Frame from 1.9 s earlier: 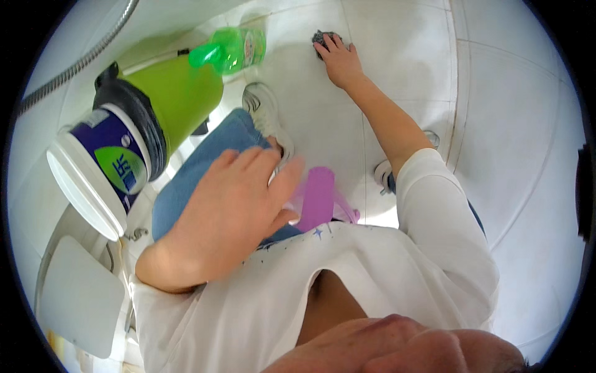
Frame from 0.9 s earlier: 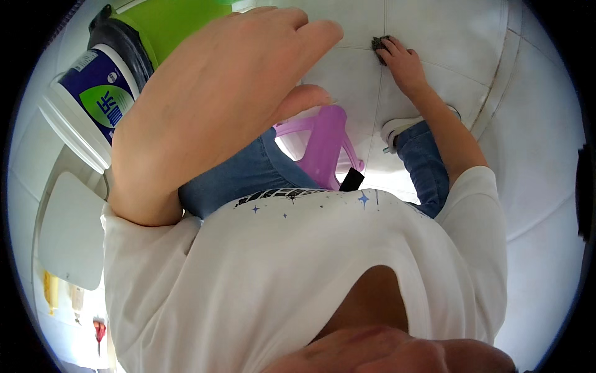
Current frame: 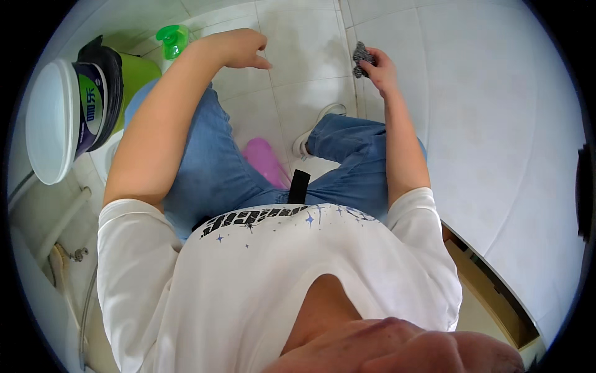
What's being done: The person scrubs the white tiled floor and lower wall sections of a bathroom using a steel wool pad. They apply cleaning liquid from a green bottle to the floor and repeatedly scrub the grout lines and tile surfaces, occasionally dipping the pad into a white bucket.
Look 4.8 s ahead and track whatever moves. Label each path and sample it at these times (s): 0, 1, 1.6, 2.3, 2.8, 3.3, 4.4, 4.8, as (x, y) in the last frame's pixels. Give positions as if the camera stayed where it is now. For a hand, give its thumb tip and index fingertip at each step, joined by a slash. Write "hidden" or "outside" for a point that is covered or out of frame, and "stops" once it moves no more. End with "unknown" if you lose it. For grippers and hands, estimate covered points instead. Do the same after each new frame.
steel wool pad: (361, 60) (344, 25) (363, 4) outside outside outside outside outside
left hand: (267, 64)/(259, 46) (355, 27)/(340, 26) (363, 34)/(346, 7) (265, 37)/(258, 15) (273, 47)/(268, 26) (274, 49)/(267, 30) (275, 47)/(269, 28) (266, 48)/(260, 31)
right hand: (358, 64)/(361, 52) (339, 27)/(349, 13) outside outside outside outside outside outside

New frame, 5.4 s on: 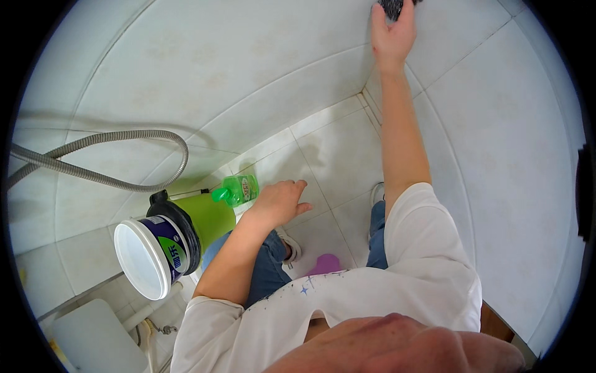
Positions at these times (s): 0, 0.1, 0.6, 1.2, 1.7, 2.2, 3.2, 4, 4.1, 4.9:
steel wool pad: (394, 6) (396, 6) (377, 68) (437, 93) (423, 91) (395, 47) (503, 52) (380, 151) (372, 150) (357, 151)
left hand: (309, 207)/(302, 185) (309, 208)/(303, 186) (321, 210)/(315, 189) (354, 214)/(344, 201) (348, 217)/(340, 200) (326, 220)/(318, 205) (338, 214)/(327, 199) (370, 174)/(356, 136) (373, 168)/(358, 132) (323, 155)/(307, 135)
right hand: (380, 9)/(396, 2) (389, 7)/outside (380, 76)/(384, 65) (444, 103)/(441, 96) (432, 98)/(430, 90) (400, 61)/(399, 54) (498, 82)/(503, 54) (393, 166)/(385, 144) (385, 167)/(377, 141) (369, 158)/(363, 147)

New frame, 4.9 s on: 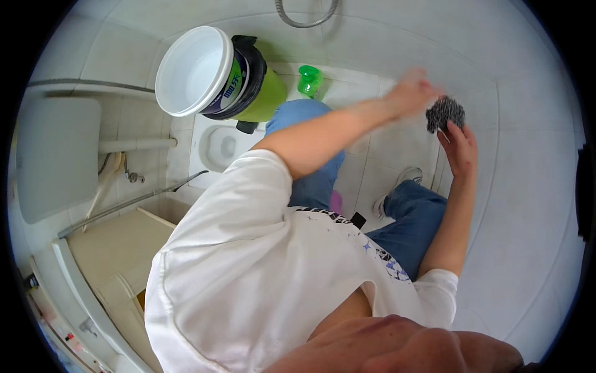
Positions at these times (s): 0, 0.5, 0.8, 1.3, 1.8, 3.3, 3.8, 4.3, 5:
steel wool pad: (445, 115) (449, 114) (458, 119) (461, 112) (489, 129) (391, 126) (411, 101) (432, 102) (534, 120)
white bucket with blue and green label: (202, 73) (205, 70) (209, 72) (260, 48) (398, 106) (387, 127) stops
left hand: (435, 95)/(426, 80) (180, 103)/(190, 110) (188, 105)/(196, 103) (204, 102)/(210, 83) (364, 102)/(362, 95) (387, 137)/(393, 131) (416, 108)/(415, 90) (434, 109)/(435, 98) (537, 120)/(540, 115)
right hand: (451, 123)/(449, 116) (453, 119)/(450, 115) (461, 122)/(457, 120) (463, 115)/(462, 114) (486, 129)/(487, 132) (425, 177)/(433, 161) (421, 169)/(428, 155) (415, 164)/(423, 151) (420, 173)/(427, 162)

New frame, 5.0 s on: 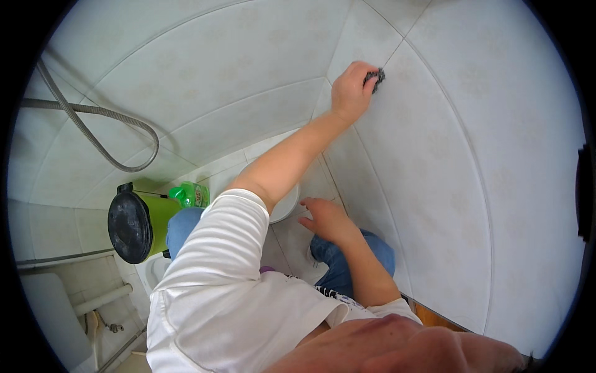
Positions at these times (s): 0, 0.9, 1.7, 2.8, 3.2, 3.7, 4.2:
steel wool pad: (374, 79) (370, 83) (388, 44) outside (417, 82) (356, 6) (360, 11)
left hand: (377, 75)/(376, 68) (375, 81)/(375, 77) (383, 27)/(380, 24) outside (420, 83)/(415, 59) (361, 7)/(355, 0) (366, 10)/(359, 5)
right hand: (303, 220)/(305, 205) (294, 224)/(297, 208) (295, 226)/(297, 209) (287, 227)/(293, 214) (288, 228)/(294, 216) (288, 230)/(289, 213) (282, 231)/(287, 219)

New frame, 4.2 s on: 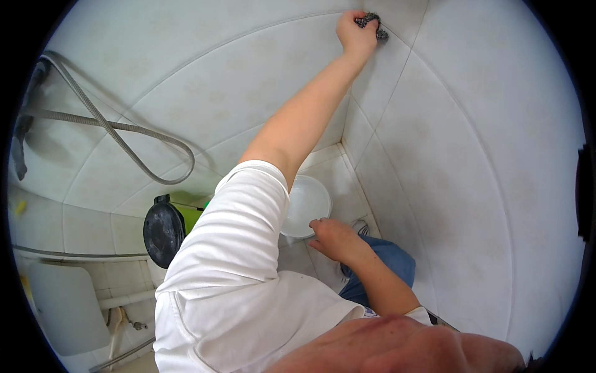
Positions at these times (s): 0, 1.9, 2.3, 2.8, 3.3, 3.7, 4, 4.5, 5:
steel wool pad: (373, 26) (358, 11) (427, 89) (422, 73) (406, 53) (409, 63) (372, 23) (408, 63) (386, 122)
left hand: (379, 25)/(371, 20) (362, 20)/(364, 11) (426, 86)/(421, 76) (425, 70)/(417, 60) (411, 52)/(400, 45) (409, 57)/(400, 50) (368, 22)/(362, 17) (412, 69)/(407, 59) (391, 119)/(387, 112)

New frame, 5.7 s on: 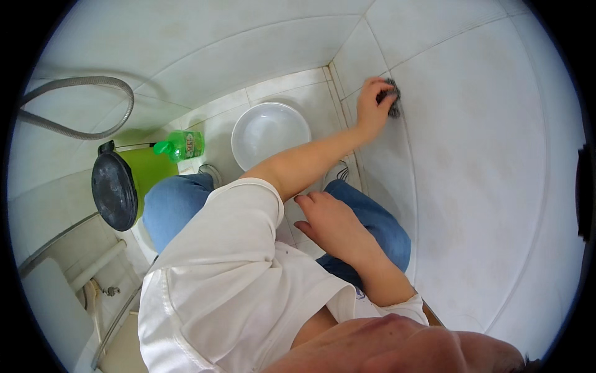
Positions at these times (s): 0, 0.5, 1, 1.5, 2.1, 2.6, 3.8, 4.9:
steel wool pad: (390, 97) (391, 97) (385, 73) (380, 67) (388, 82) (390, 95) (371, 37) (366, 35)
left hand: (394, 94)/(389, 85) (393, 95)/(392, 86) (385, 68)/(384, 59) (382, 63)/(381, 53) (389, 82)/(389, 73) (394, 96)/(394, 86) (373, 42)/(373, 32) (369, 45)/(366, 29)

